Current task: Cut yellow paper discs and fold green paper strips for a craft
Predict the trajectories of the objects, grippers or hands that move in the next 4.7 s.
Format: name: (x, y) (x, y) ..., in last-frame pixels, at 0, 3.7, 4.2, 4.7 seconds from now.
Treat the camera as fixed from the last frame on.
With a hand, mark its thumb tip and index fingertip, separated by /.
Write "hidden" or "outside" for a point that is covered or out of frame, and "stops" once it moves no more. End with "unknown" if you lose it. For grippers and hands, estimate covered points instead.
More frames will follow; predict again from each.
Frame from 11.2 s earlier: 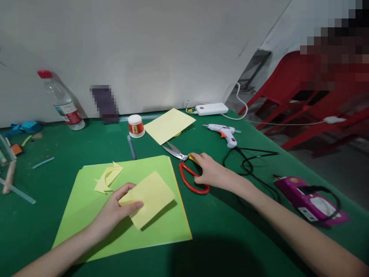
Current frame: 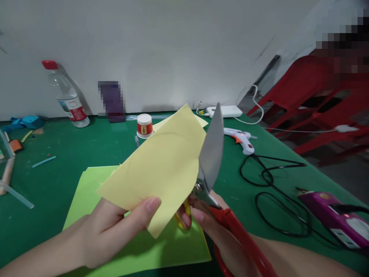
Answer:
folded yellow paper with traced circle: (159, 168) (160, 150) (151, 170) (155, 177)
left hand: (155, 201)/(150, 224) (120, 196)/(147, 168) (155, 188)/(149, 222) (161, 196)/(152, 228)
right hand: (186, 208)/(188, 218) (194, 204)/(178, 200) unknown

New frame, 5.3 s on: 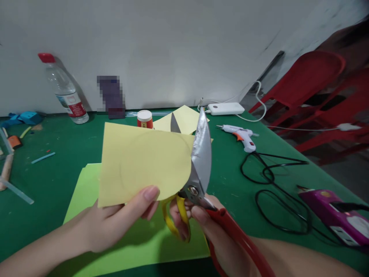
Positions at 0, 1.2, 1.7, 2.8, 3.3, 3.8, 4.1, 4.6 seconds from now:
folded yellow paper with traced circle: (149, 164) (150, 159) (151, 157) (144, 151) (149, 159) (150, 155) (151, 151) (152, 145)
left hand: (154, 184)/(138, 221) (148, 181)/(125, 217) (144, 179)/(124, 218) (151, 182)/(147, 215) (151, 189)/(136, 223) (151, 184)/(132, 222) (148, 182)/(128, 218) (141, 171)/(129, 208)
right hand: (185, 204)/(168, 204) (175, 208)/(162, 207) (183, 202)/(169, 198) unknown

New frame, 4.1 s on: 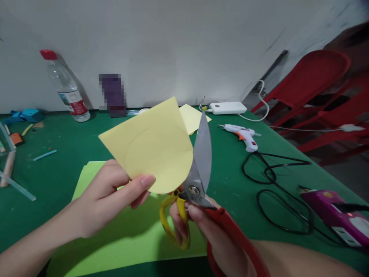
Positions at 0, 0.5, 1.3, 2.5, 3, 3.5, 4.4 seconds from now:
folded yellow paper with traced circle: (153, 148) (155, 142) (158, 152) (151, 159) (149, 155) (150, 159) (150, 160)
left hand: (151, 179)/(130, 215) (144, 168)/(132, 204) (148, 176)/(133, 209) (159, 188)/(146, 218) (157, 185)/(149, 210) stops
right hand: (187, 200)/(186, 228) (181, 212)/(170, 222) (184, 202)/(178, 216) unknown

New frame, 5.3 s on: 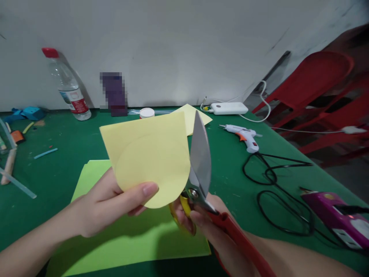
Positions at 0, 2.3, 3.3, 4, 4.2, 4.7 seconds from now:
folded yellow paper with traced circle: (150, 159) (164, 159) (164, 151) (160, 150) (166, 159) (165, 159)
left hand: (156, 185)/(147, 205) (166, 191)/(166, 226) (163, 180)/(162, 213) (158, 182)/(147, 220) (164, 189)/(153, 224) (164, 189)/(145, 227)
right hand: (187, 209)/(180, 213) (176, 212)/(163, 206) (185, 205)/(184, 229) (178, 223)/(164, 217) unknown

